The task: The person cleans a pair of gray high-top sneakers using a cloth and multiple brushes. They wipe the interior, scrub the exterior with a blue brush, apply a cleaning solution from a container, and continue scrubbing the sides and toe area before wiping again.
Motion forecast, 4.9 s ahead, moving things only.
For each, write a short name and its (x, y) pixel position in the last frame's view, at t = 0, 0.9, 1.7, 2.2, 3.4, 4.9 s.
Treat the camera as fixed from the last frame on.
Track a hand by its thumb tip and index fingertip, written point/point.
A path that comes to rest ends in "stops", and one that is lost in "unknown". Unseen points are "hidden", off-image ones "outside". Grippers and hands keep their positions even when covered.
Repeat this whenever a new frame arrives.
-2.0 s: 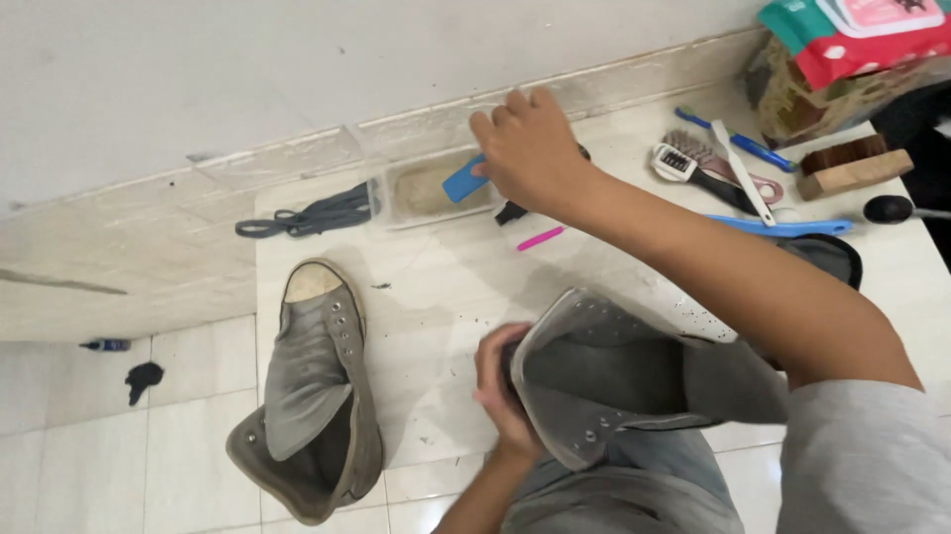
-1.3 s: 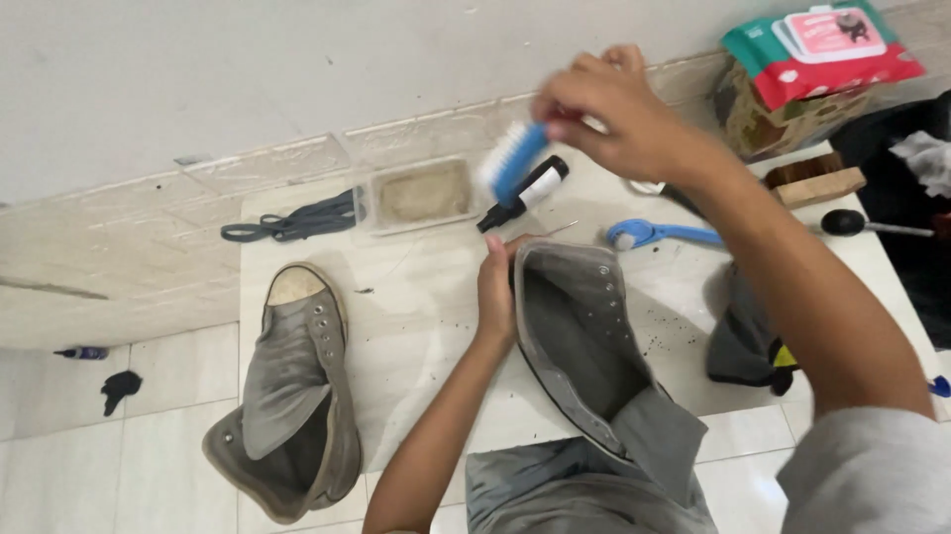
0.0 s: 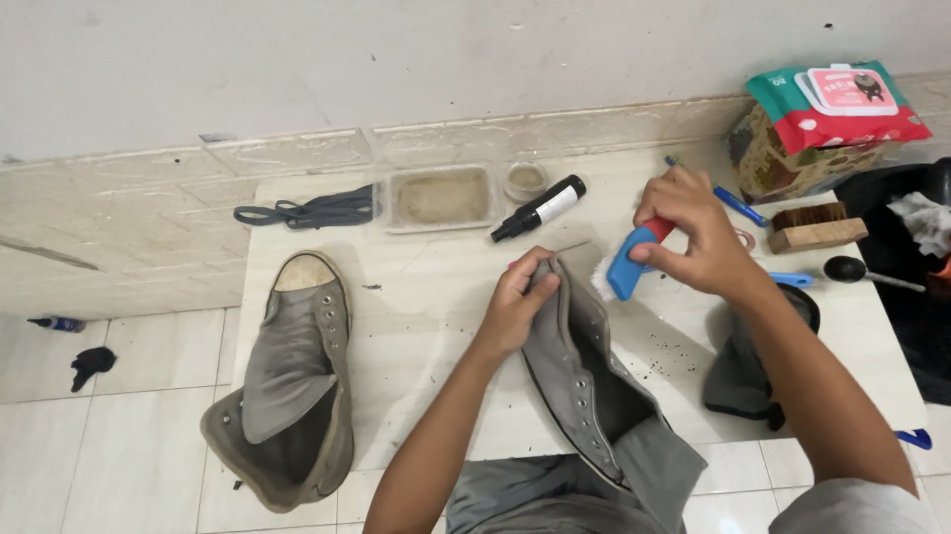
gray high-top sneaker: (594, 378) (582, 375) (614, 340) (630, 349) (621, 370) (613, 360)
blue and red scrub brush: (648, 240) (649, 367) (650, 378) (698, 386) (635, 358) (616, 394)
left hand: (557, 277)/(563, 270) (523, 278)/(545, 279) (572, 388)/(558, 346) (585, 393)/(583, 367) (567, 414)/(576, 393) (581, 416)/(577, 385)
right hand: (624, 262)/(638, 234) (591, 351)/(604, 344) (600, 374)/(605, 356) (665, 397)/(671, 352) (620, 305)/(636, 324) (617, 343)/(626, 366)

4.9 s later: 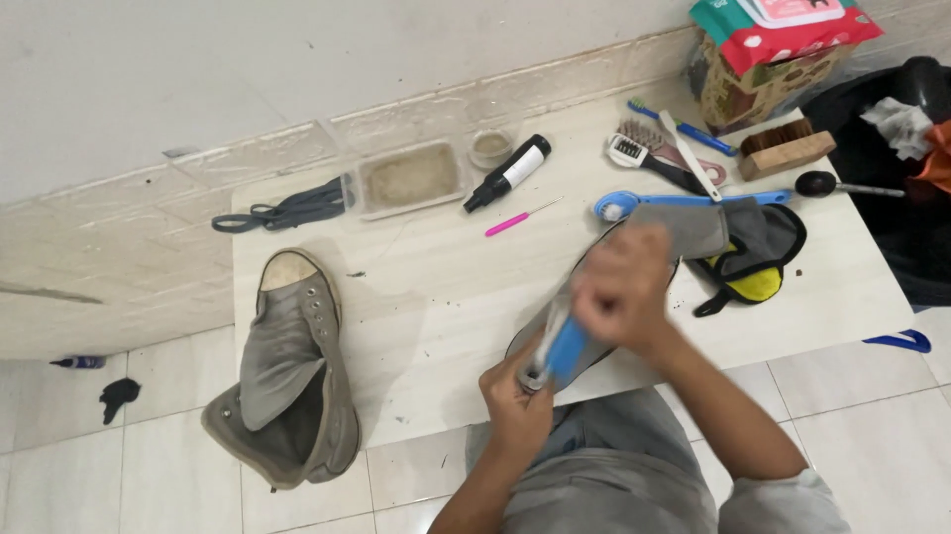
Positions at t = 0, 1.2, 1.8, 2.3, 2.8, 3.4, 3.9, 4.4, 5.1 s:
blue and red scrub brush: (574, 329) (569, 372) (567, 382) (565, 391) (738, 217) (829, 269) stops
gray and yellow cloth: (753, 252) (753, 252) (753, 252) (753, 252) (753, 252) (753, 252) (752, 262) (521, 380) (515, 362)
left hand: (560, 362)/(552, 333) (553, 364)/(558, 349) (543, 366)/(545, 338) (536, 372)/(547, 336) (539, 358)/(531, 335) (518, 362)/(500, 342) (545, 372)/(515, 327) (542, 382)/(536, 343) (530, 385)/(530, 395)
right hand: (577, 284)/(591, 305) (563, 298)/(585, 320) (581, 292)/(599, 307) (582, 289)/(595, 303) (759, 200)/(754, 220) (799, 267)/(833, 254) (740, 271)/(760, 229) (523, 416)/(493, 396) (515, 383)/(513, 351)

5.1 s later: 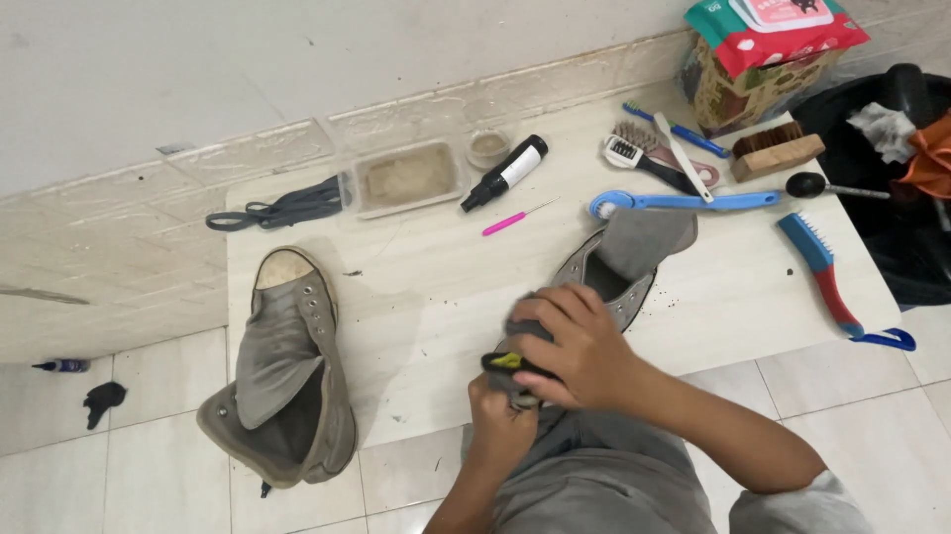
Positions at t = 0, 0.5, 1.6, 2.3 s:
gray high-top sneaker: (594, 289) (579, 303) (568, 320) (572, 307)
gray and yellow cloth: (520, 353) (543, 390) (632, 276) (640, 276)
left hand: (528, 382)/(528, 392) (526, 364)/(532, 359) (565, 380)/(532, 327) (580, 391)/(488, 311)
right hand: (516, 377)/(513, 346) (564, 396)/(539, 349) (633, 266)/(608, 260) (687, 272)/(649, 297)

